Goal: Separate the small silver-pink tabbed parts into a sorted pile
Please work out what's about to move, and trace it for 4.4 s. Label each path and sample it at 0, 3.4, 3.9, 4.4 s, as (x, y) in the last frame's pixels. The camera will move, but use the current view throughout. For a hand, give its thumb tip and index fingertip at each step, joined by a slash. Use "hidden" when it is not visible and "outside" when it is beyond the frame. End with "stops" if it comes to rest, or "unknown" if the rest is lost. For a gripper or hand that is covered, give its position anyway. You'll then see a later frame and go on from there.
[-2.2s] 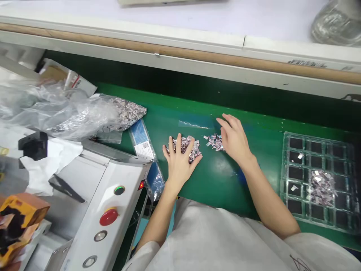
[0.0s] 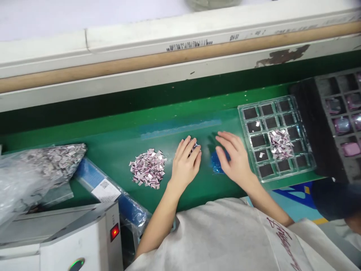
left hand: (199, 154)/(203, 147) (265, 200)/(268, 202) (212, 147)/(205, 143) (204, 175)/(201, 166)

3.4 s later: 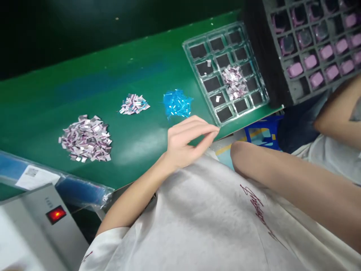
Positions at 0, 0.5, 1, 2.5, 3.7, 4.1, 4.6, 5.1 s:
left hand: (212, 126)/(217, 128) (164, 97)/(155, 96) (164, 134)/(158, 125) (157, 136)/(160, 128) (107, 122)/(108, 117) (100, 120)/(108, 122) (90, 79)/(96, 83) (101, 76)/(106, 82)

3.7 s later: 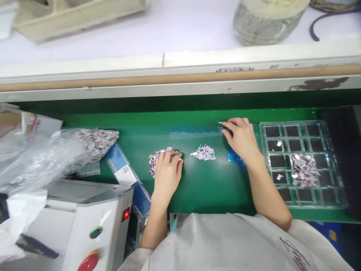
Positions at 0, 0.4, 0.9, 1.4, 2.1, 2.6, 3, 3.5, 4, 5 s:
silver-pink tabbed part: hidden hidden hidden (199, 141) (199, 137) (206, 142) (205, 143) (205, 144) (206, 147) hidden
left hand: (181, 160)/(182, 155) (179, 158)/(181, 159) (194, 140)/(193, 140) (200, 140)/(197, 139) (200, 137)/(195, 137) (206, 145)/(203, 142) (205, 148)/(203, 142) (205, 149)/(203, 143) (205, 151)/(203, 144) (185, 147)/(190, 143)
right hand: (225, 129)/(221, 124) (222, 131)/(218, 124) (222, 130)/(217, 122) (227, 128)/(221, 123) (227, 126)/(223, 128) (210, 140)/(209, 141) (210, 142)/(208, 146) (209, 143)/(207, 146) (209, 146)/(203, 139) (223, 129)/(218, 123)

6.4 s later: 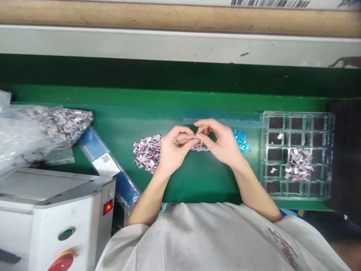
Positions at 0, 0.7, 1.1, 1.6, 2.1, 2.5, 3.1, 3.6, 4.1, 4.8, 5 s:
silver-pink tabbed part: hidden hidden (173, 132) (195, 133) (196, 132) (201, 133) hidden hidden hidden hidden hidden
left hand: (201, 139)/(192, 134) (159, 136)/(162, 137) (175, 133)/(174, 130) (196, 136)/(189, 135) (198, 137)/(192, 137) (172, 134)/(169, 126) (160, 134)/(163, 134) (174, 134)/(178, 132) (192, 136)/(181, 132) (194, 138)/(184, 134) (188, 139)/(182, 133)
right hand: (199, 134)/(195, 127) (220, 116)/(218, 111) (221, 115)/(217, 112) (198, 131)/(198, 131) (198, 132)/(196, 130) (202, 135)/(199, 129) (220, 116)/(217, 111) (221, 115)/(216, 113) (192, 131)/(192, 131) (191, 134)/(189, 130) (194, 135)/(191, 128)

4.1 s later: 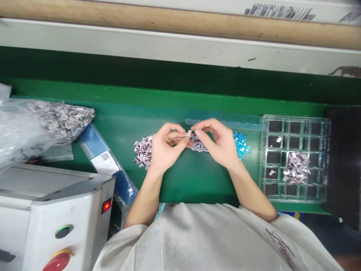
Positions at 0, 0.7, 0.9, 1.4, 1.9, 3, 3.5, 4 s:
silver-pink tabbed part: hidden hidden hidden hidden (161, 136) (191, 133) (196, 134) hidden
left hand: (194, 137)/(183, 133) (196, 138)/(186, 135) (190, 139)/(184, 134) (158, 137)/(158, 136) (159, 136)/(160, 137) (191, 135)/(188, 137) (179, 133)/(179, 131) (162, 133)/(163, 136)
right hand: (195, 132)/(195, 132) (193, 134)/(192, 131) (196, 135)/(193, 128) (208, 126)/(207, 120) (219, 117)/(216, 111) (195, 133)/(194, 135) (198, 135)/(196, 129) (213, 121)/(210, 118)

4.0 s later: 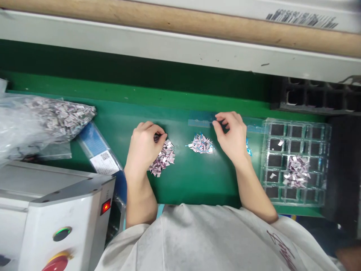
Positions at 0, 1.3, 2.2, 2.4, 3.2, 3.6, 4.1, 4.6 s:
silver-pink tabbed part: hidden hidden hidden hidden (180, 138) (195, 138) (198, 137) (198, 134)
left hand: (164, 134)/(165, 136) (196, 137)/(194, 136) (161, 137)/(161, 133) (161, 139)/(163, 138) (179, 137)/(181, 136) (194, 142)/(195, 137) (198, 140)/(196, 134) (195, 138)/(197, 134)
right hand: (216, 122)/(213, 119) (198, 133)/(197, 133) (204, 138)/(203, 131) (211, 127)/(210, 123) (212, 119)/(208, 114) (213, 117)/(209, 113) (214, 120)/(210, 122) (200, 133)/(200, 136)

